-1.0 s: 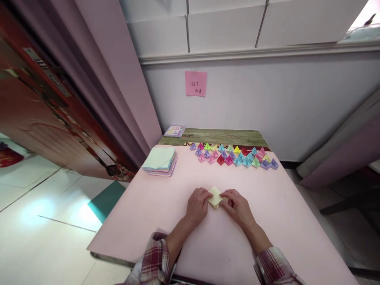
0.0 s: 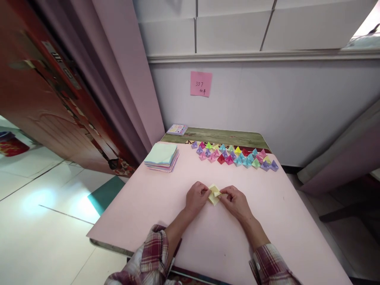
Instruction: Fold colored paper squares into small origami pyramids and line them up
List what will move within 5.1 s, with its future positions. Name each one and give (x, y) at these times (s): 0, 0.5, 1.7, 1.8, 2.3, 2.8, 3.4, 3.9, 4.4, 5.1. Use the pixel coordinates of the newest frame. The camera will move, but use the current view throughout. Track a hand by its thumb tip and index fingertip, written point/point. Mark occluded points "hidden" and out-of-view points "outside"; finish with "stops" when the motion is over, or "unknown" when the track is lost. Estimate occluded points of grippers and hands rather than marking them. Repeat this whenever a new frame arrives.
pale yellow origami paper: (214, 195) (213, 194) (214, 193) (213, 193) (212, 192) (211, 189) (221, 175) (216, 179) (214, 183) (218, 178)
left hand: (209, 191)/(209, 193) (205, 191)/(207, 188) (206, 195)/(208, 197) (207, 197)/(208, 198) (207, 193)/(206, 192) (204, 192)/(203, 188) (219, 175)/(217, 179) (216, 178)/(213, 180) (212, 172)/(210, 180) (213, 172)/(216, 181)
right hand: (220, 196)/(220, 194) (218, 190)/(222, 190) (222, 195)/(219, 198) (221, 197)/(219, 199) (216, 193)/(219, 189) (213, 190)/(218, 193) (220, 173)/(222, 179) (218, 175)/(218, 175) (216, 177)/(218, 184) (222, 173)/(222, 178)

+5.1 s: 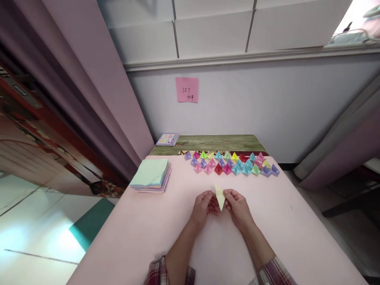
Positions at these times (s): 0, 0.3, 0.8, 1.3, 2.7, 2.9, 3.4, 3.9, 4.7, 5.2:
left hand: (213, 192)/(218, 201) (219, 198)/(217, 200) (213, 192)/(217, 200) (214, 192)/(219, 198) (215, 195)/(222, 198) (213, 192)/(221, 198) (217, 196)/(221, 199) stops

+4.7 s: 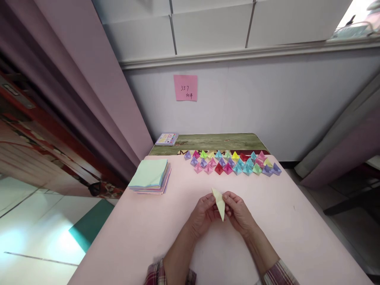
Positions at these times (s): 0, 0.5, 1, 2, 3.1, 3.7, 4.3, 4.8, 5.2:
left hand: (217, 196)/(226, 200) (216, 197)/(226, 203) (217, 195)/(226, 201) (216, 193)/(226, 197) (223, 200)/(224, 197) (215, 198)/(217, 194) (211, 194)/(216, 191) (222, 202)/(218, 191) (222, 198)/(218, 203)
right hand: (224, 195)/(224, 202) (224, 196)/(225, 203) (224, 194)/(225, 201) (225, 192)/(224, 198) (221, 196)/(220, 198) (221, 201)/(217, 190) (225, 201)/(220, 197) (221, 197)/(220, 199) (224, 193)/(222, 195)

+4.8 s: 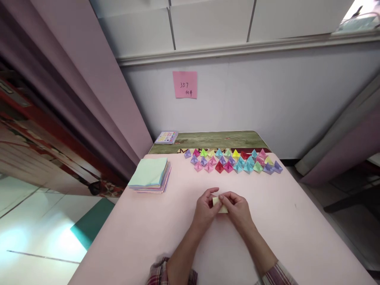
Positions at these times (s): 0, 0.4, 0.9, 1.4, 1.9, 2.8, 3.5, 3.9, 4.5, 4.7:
pale yellow origami paper: (220, 205) (221, 200) (212, 193) (214, 193) (215, 193) (216, 194) (219, 194) (217, 197) (218, 199) (219, 202)
left hand: (223, 201)/(219, 190) (222, 197)/(219, 201) (212, 192)/(208, 184) (214, 194)/(210, 187) (215, 194)/(212, 188) (211, 193)/(215, 191) (217, 196)/(216, 193) (213, 191)/(214, 197) (217, 195)/(212, 187) (219, 197)/(215, 190)
right hand: (221, 196)/(220, 198) (225, 192)/(223, 194) (219, 200)/(217, 195) (223, 199)/(220, 195) (222, 198)/(222, 193) (223, 197)/(222, 194) (226, 195)/(224, 190) (221, 198)/(221, 195) (221, 196)/(224, 191) (221, 196)/(219, 197)

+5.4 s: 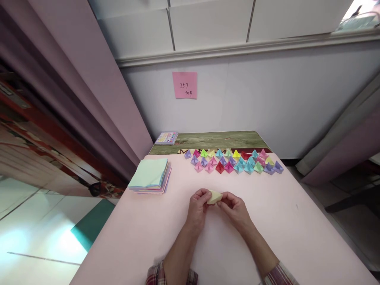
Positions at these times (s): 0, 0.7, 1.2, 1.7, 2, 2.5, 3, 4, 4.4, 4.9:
pale yellow origami paper: (214, 198) (218, 194) (216, 197) (217, 197) (217, 197) (217, 196) (222, 203) (220, 195) (217, 196) (217, 198)
left hand: (212, 193)/(211, 196) (216, 194)/(214, 194) (220, 198)/(215, 190) (219, 197)/(217, 198) (218, 196)/(215, 197) (218, 196)/(214, 191) (220, 197)/(217, 201) (217, 196)/(218, 197) (217, 195)/(217, 200) (220, 199)/(214, 195)
right hand: (218, 203)/(217, 201) (224, 198)/(223, 192) (223, 197)/(220, 201) (222, 198)/(220, 200) (222, 197)/(222, 201) (221, 198)/(220, 201) (222, 196)/(222, 200) (224, 194)/(224, 196) (222, 196)/(220, 199) (221, 198)/(222, 199)

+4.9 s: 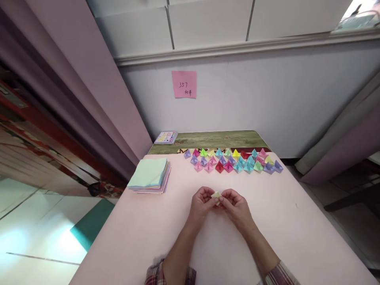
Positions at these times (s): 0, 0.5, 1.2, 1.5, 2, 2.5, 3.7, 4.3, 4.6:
right hand: (221, 198)/(221, 199) (220, 198)/(218, 195) (227, 202)/(216, 197) (221, 200)/(217, 191) (221, 199)/(218, 190) (220, 198)/(216, 192) (221, 197)/(220, 196) stops

